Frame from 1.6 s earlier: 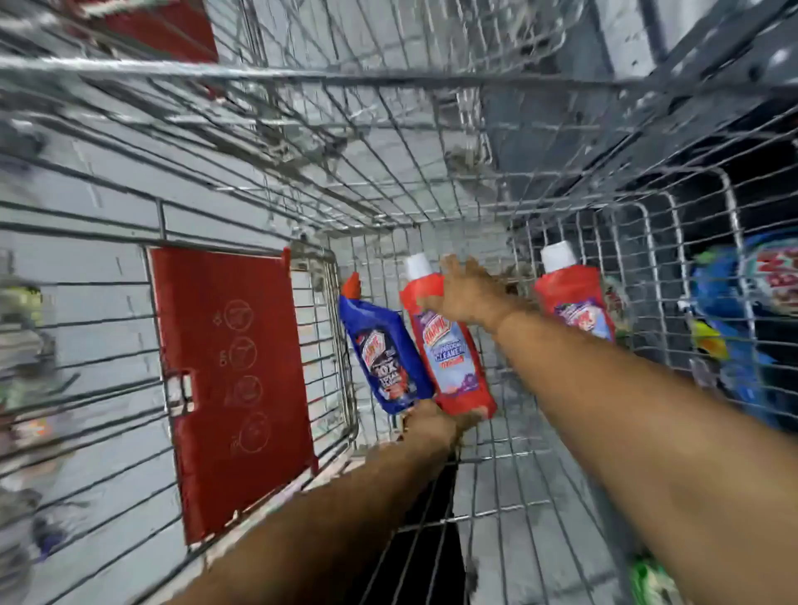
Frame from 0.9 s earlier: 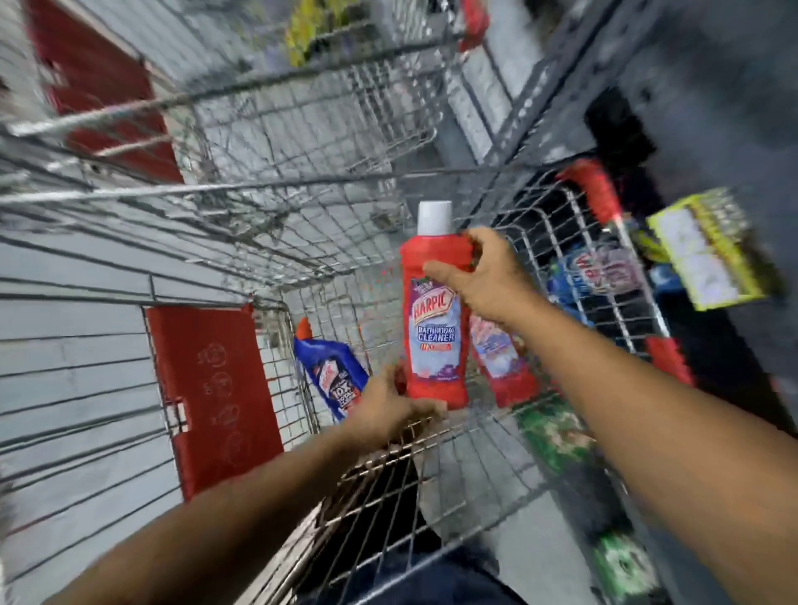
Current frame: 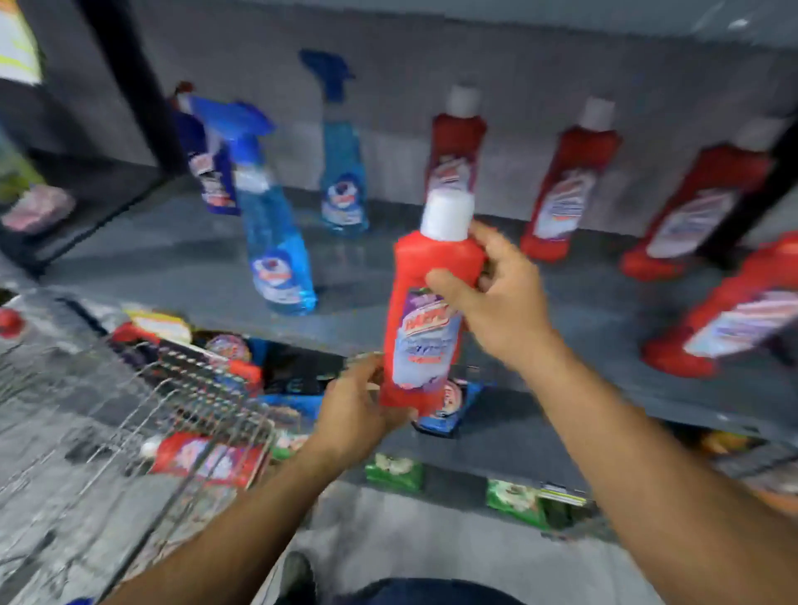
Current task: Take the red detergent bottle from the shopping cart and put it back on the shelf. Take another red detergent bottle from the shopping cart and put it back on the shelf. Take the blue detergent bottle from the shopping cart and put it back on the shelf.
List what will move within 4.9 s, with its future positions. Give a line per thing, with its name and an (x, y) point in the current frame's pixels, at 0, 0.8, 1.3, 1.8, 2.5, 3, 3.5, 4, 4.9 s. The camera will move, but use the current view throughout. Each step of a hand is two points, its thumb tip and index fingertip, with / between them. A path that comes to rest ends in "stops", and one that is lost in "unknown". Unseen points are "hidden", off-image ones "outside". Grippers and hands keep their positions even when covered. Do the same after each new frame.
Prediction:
red Harpic bottle with white cap: (428, 312) (616, 288) stops
red Harpic bottle with white cap: (206, 458) (206, 458) (206, 458) (195, 455) (211, 460) (96, 415) (280, 308) (512, 262) hidden
left hand: (412, 419)/(406, 379) (545, 370)/(512, 315) (110, 490)/(83, 492) (209, 476)/(207, 487) (250, 465)/(237, 468) (141, 488)/(130, 461) (298, 412)/(285, 363) (505, 342)/(484, 295) outside
right hand: (431, 281)/(449, 231) (710, 235)/outside (205, 372)/(190, 349) (139, 458)/(149, 438) (163, 471)/(169, 446) (26, 404)/(56, 375) (241, 294)/(255, 236) (512, 247)/(582, 145) (104, 476)/(72, 463)

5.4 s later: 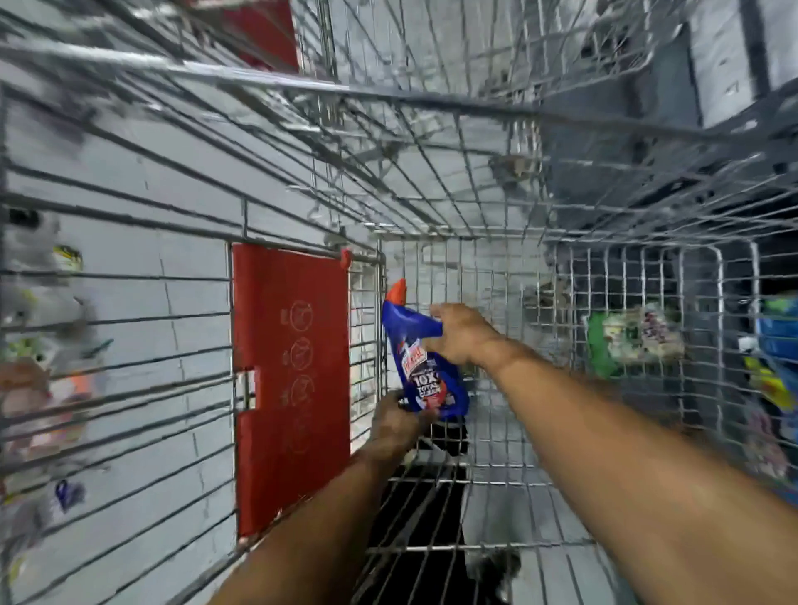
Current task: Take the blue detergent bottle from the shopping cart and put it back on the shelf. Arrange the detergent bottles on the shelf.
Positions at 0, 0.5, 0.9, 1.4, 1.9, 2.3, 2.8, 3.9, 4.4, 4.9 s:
blue Harpic bottle with orange cap: (421, 357) (480, 349) outside hidden hidden hidden hidden outside stops
left hand: (439, 420)/(429, 407) (482, 432)/(460, 398) outside unknown
right hand: (425, 346)/(431, 323) (480, 346)/(493, 322) unknown

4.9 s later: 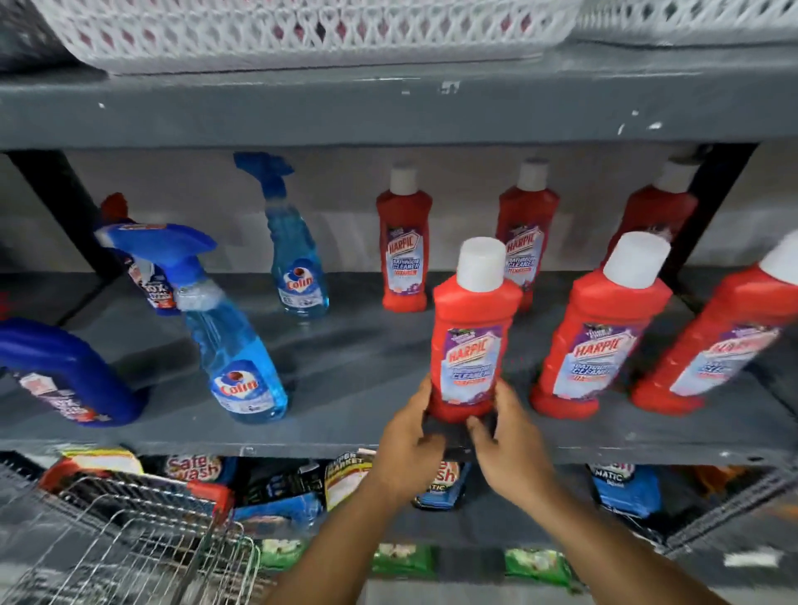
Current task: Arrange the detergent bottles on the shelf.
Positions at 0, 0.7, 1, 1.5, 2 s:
red Harpic bottle with white cap: (601, 334) (601, 334) (589, 336) (559, 345) (559, 345)
red Harpic bottle with white cap: (471, 339) (388, 348) stops
left hand: (430, 447)/(449, 375) (420, 493)/(449, 439) (551, 436)/(545, 362) (510, 448)/(506, 392) (685, 447)/(676, 369)
right hand: (470, 419)/(475, 378) (554, 448)/(577, 412) (580, 416)/(585, 361) (602, 439)/(623, 389) (712, 430)/(707, 375)

